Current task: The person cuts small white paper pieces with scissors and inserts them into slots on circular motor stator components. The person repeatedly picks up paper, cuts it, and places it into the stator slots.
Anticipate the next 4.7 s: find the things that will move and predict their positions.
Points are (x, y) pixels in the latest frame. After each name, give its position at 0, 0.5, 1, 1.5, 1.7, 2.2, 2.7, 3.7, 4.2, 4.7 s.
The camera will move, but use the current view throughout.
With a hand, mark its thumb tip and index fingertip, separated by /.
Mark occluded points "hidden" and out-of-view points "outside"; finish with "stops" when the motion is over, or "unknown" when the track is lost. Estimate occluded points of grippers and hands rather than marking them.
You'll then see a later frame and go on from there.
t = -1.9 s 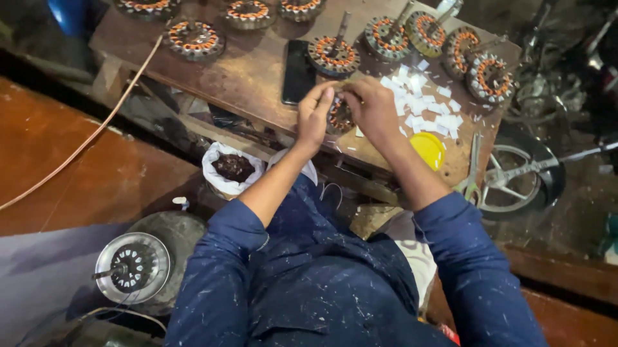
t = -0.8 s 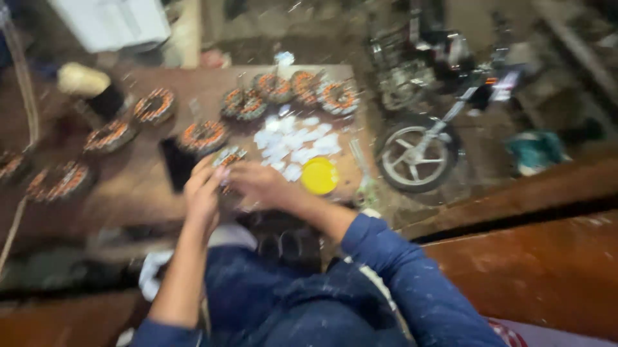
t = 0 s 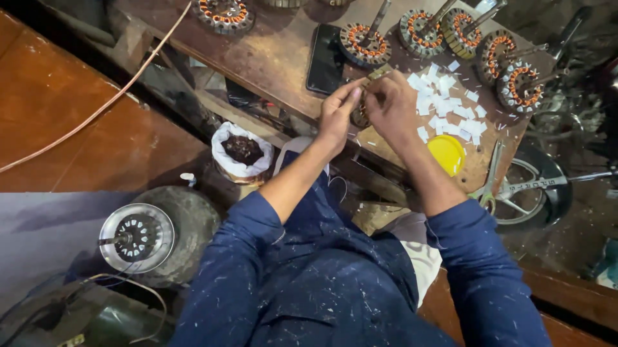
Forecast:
small white paper piece: hidden hidden (389, 113) (379, 92) (382, 89) hidden hidden hidden hidden hidden
left hand: (356, 89)/(364, 80) (363, 79)/(366, 77) (380, 95)/(373, 74) (373, 89)/(378, 93) (370, 87)/(378, 84) (357, 88)/(368, 82) (361, 88)/(356, 81) (357, 82)/(360, 71) (357, 83)/(367, 74) (356, 82)/(367, 75)
right hand: (369, 94)/(372, 92) (398, 89)/(404, 83) (396, 112)/(393, 104) (380, 106)/(385, 93) (386, 97)/(387, 93) (367, 95)/(370, 89) (407, 88)/(413, 76) (410, 93)/(410, 85) (371, 90)/(375, 86) (370, 85)/(373, 82)

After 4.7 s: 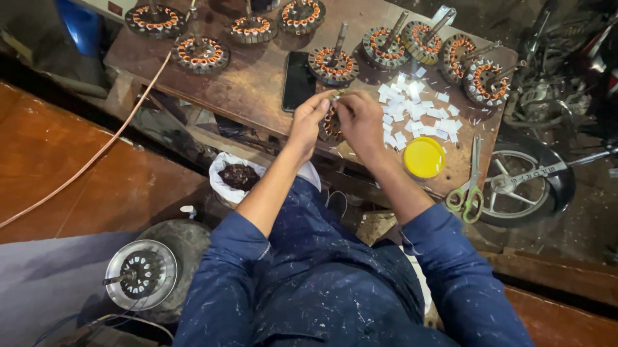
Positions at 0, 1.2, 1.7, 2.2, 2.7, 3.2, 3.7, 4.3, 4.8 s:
left hand: (326, 100)/(335, 92) (341, 105)/(343, 109) (327, 102)/(334, 90) (324, 108)/(332, 97) (324, 108)/(330, 96) (329, 102)/(337, 103) (324, 104)/(331, 94) (335, 108)/(332, 100) (328, 103)/(325, 97)
right hand: (337, 101)/(339, 98) (344, 122)/(348, 113) (344, 104)/(350, 104) (335, 111)/(337, 99) (344, 101)/(339, 92) (335, 122)/(335, 109) (337, 103)/(339, 101) (363, 107)/(368, 96) (375, 128)/(373, 120)

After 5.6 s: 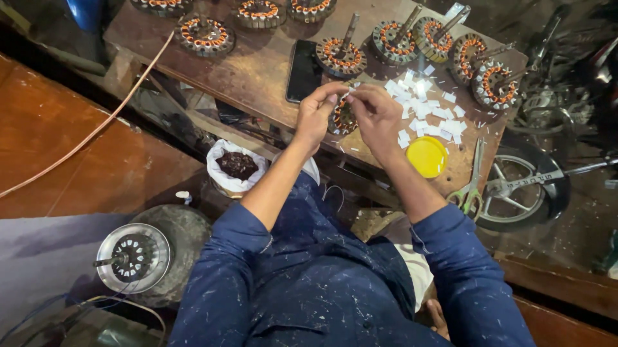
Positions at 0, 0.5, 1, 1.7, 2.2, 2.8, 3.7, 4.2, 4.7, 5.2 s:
small white paper piece: hidden hidden hidden (384, 120) (365, 114) (361, 106) (354, 105) (351, 105) hidden hidden
left hand: (337, 97)/(347, 89) (338, 92)/(344, 81) (335, 94)/(342, 83) (331, 100)/(325, 90) (357, 123)/(357, 112) (349, 113)/(357, 105) (329, 104)/(336, 98) (341, 109)/(339, 95) (337, 106)/(344, 96) (338, 108)/(345, 99)
right hand: (352, 98)/(354, 94) (351, 92)/(354, 88) (346, 98)/(348, 90) (391, 124)/(388, 116) (371, 121)/(371, 110) (367, 111)/(367, 107) (345, 113)/(349, 105) (353, 109)/(354, 102) (352, 113)/(356, 110) (351, 112)/(353, 108)

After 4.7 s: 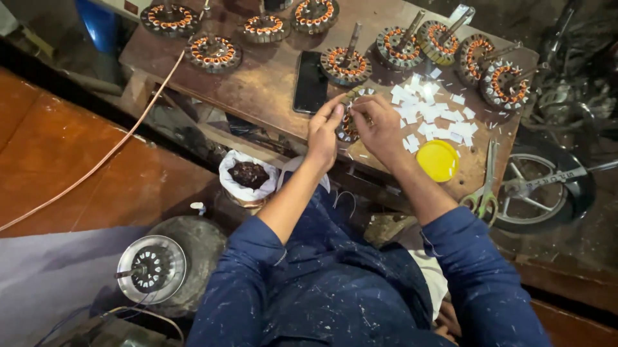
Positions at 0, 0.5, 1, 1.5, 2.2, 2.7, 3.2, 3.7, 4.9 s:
round copper-wound motor stator: (351, 117) (352, 119) (359, 120) (361, 120) (361, 135) (362, 129) (357, 115) (362, 120) (364, 123)
left hand: (341, 108)/(348, 97) (342, 110)/(349, 100) (341, 115)/(340, 101) (342, 116)/(344, 114) (340, 115)/(350, 107) (334, 112)/(343, 106) (342, 107)/(336, 100) (346, 109)/(348, 99) (359, 114)/(364, 100)
right hand: (356, 113)/(359, 111) (354, 113)/(356, 109) (369, 104)/(368, 95) (358, 133)/(356, 120) (340, 123)/(348, 121) (350, 124)/(349, 113) (413, 127)/(414, 122) (399, 123)/(399, 115) (373, 109)/(377, 106)

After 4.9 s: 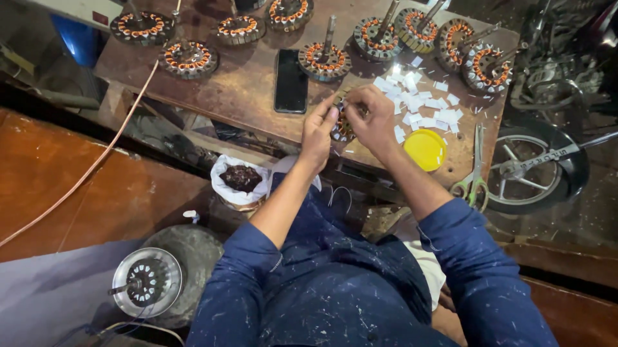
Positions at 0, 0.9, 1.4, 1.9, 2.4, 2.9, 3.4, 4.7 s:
small white paper piece: hidden (385, 135) (366, 119) (355, 106) hidden hidden hidden hidden
left hand: (336, 109)/(341, 94) (338, 108)/(331, 101) (352, 113)/(348, 102) (342, 103)/(350, 98) (332, 106)/(337, 97) (335, 103)/(340, 96) (335, 103)/(339, 94) (330, 99)/(333, 94)
right hand: (349, 104)/(353, 100) (389, 133)/(388, 125) (371, 118)/(368, 110) (356, 114)/(360, 108) (344, 109)/(345, 103) (344, 104)/(349, 103) (343, 105)/(345, 100) (343, 107)/(344, 100)

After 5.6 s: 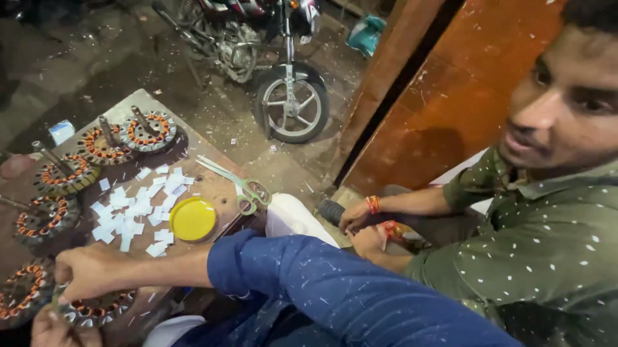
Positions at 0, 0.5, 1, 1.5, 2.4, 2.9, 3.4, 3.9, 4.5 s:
round copper-wound motor stator: (97, 301) (52, 301) stops
green-handled scissors: (238, 182) (203, 161) (222, 171) (226, 193) (206, 214) (87, 307) (62, 328) (193, 167) (174, 190)
small white paper piece: hidden outside (3, 301) (19, 293) (11, 326) (39, 288) (36, 303) (82, 294) (54, 315)
left hand: (51, 301)/(73, 293) outside (7, 301)/outside (17, 304)/(7, 294) (17, 323)/(2, 315) (35, 300)/(26, 289) (37, 308)/(30, 300) (83, 297)/(73, 292) (55, 321)/(45, 318)
right hand: (63, 302)/(63, 278) (211, 183)/(214, 170) (233, 192)/(225, 166) (233, 204)/(221, 192) (200, 211)/(206, 199) (122, 339)/(90, 296) outside/(61, 307) (210, 185)/(209, 173) (72, 303)/(58, 306)

